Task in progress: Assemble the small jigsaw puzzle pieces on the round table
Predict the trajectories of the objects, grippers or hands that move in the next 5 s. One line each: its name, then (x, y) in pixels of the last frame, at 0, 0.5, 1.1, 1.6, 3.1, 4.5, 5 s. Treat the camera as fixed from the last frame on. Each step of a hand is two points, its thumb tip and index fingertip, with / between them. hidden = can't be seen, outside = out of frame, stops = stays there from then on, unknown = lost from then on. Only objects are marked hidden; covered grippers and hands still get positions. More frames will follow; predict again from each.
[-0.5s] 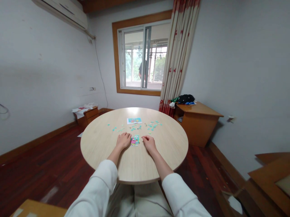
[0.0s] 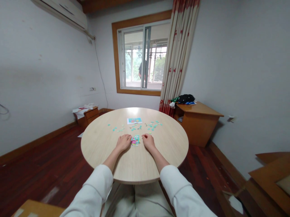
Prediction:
small teal jigsaw piece: hidden hidden (138, 130) (141, 134) (144, 137) (149, 134) (148, 134)
left hand: (131, 136)/(131, 137) (132, 139)/(132, 139) (132, 143)/(134, 142) (131, 144)/(132, 141) stops
right hand: (143, 137)/(141, 137) (142, 134)/(140, 134) (137, 131)/(138, 131) (142, 135)/(141, 137) (144, 139)/(144, 138) (149, 134)/(149, 132) (148, 134)/(148, 133)

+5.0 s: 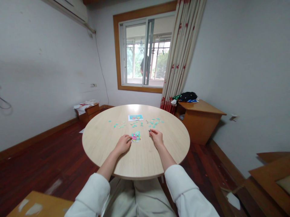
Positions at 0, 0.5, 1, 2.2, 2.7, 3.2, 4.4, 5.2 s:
small teal jigsaw piece: (150, 131) (150, 130) (150, 131) (144, 135) (141, 133) (141, 134) (142, 138) (142, 137)
right hand: (149, 132)/(150, 130) (150, 130)/(150, 129) (150, 131)/(150, 130) (146, 135)/(144, 135) (143, 133)/(141, 133) (143, 134)/(141, 134) (144, 138)/(141, 137) (145, 138)/(141, 137)

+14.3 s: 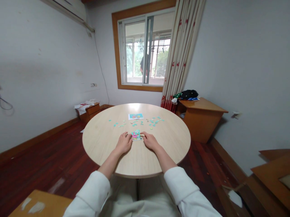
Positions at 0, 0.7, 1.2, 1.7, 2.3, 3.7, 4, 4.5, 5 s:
left hand: (131, 139)/(132, 135) (129, 137)/(128, 132) (135, 141)/(136, 135) (137, 141)/(136, 135) (138, 142)/(137, 135) (122, 130)/(126, 138) (123, 130)/(127, 138) (125, 132)/(127, 138) (130, 133)/(130, 136)
right hand: (144, 137)/(140, 135) (146, 135)/(143, 134) (137, 140)/(135, 134) (137, 141)/(135, 134) (138, 142)/(135, 135) (136, 139)/(135, 136) (137, 139)/(136, 134) (148, 136)/(145, 134) (149, 136)/(147, 134)

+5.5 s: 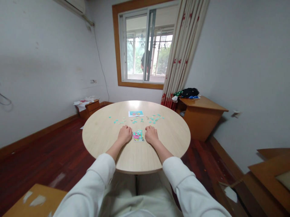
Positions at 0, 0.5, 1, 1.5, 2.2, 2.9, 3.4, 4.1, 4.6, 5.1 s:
small pale teal jigsaw piece: hidden hidden (133, 123) (131, 125) (128, 127) (127, 128) (127, 128) (126, 131) stops
left hand: (131, 129)/(131, 132) (133, 128)/(132, 130) (134, 122)/(131, 121) (132, 124)/(130, 127) (128, 129)/(128, 128) (128, 129)/(128, 129) (128, 130)/(127, 128) (126, 132)/(127, 132) stops

